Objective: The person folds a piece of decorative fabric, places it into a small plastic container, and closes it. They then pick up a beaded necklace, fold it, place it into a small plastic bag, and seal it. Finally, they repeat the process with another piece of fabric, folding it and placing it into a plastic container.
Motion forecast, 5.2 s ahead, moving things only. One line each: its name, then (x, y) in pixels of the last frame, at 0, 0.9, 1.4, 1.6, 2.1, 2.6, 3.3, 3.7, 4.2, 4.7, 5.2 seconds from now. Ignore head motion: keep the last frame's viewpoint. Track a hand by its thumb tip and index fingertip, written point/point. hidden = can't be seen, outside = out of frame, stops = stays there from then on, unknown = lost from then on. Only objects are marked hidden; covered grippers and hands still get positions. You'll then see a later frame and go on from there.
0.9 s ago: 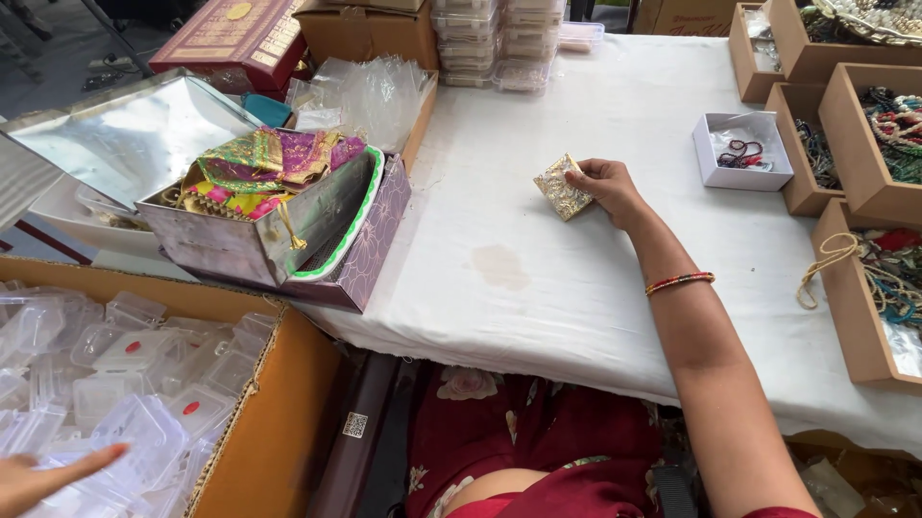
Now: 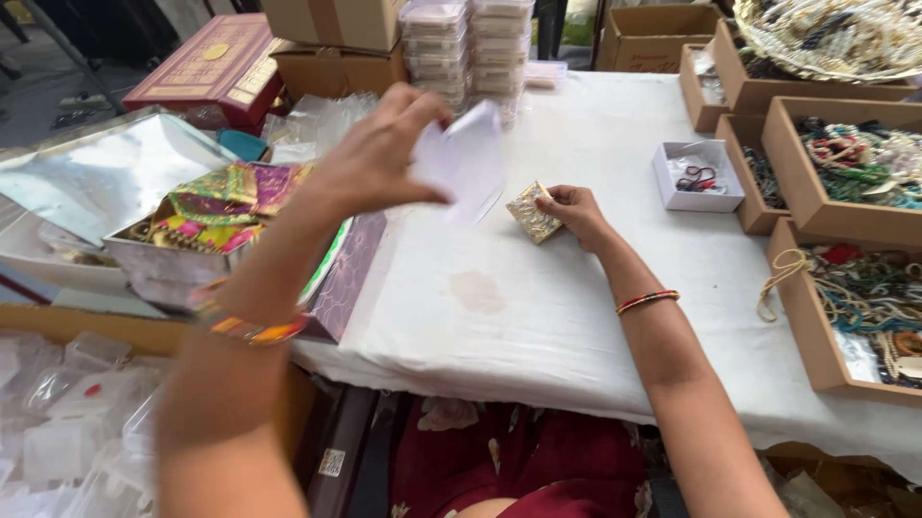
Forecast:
small gold patterned packet: (534, 211) (587, 179) (567, 177) (611, 159) (532, 203) (536, 209) (534, 221) (528, 223) (532, 221) stops
small clear plastic hinged container: (461, 165) (538, 202) (553, 220) (532, 198) (535, 201) (536, 207) (538, 215) (533, 211) (534, 221) stops
left hand: (449, 210)/(442, 121) (537, 234)/(522, 198) (545, 247)/(542, 203) (534, 236)/(522, 181) (537, 244)/(523, 171) (534, 203)/(526, 201) (527, 209)/(509, 218) (520, 214)/(521, 193) (536, 231)/(533, 188) (526, 248)/(528, 211) (518, 247)/(530, 208)
right hand: (537, 199)/(536, 197) (592, 168)/(600, 163) (574, 178)/(577, 169) (616, 154)/(626, 144) (533, 211)/(530, 188) (544, 205)/(543, 197) (543, 206)/(547, 204) (535, 210)/(540, 213) (550, 195)/(556, 182) (545, 229)/(552, 212) (552, 240)/(550, 211)

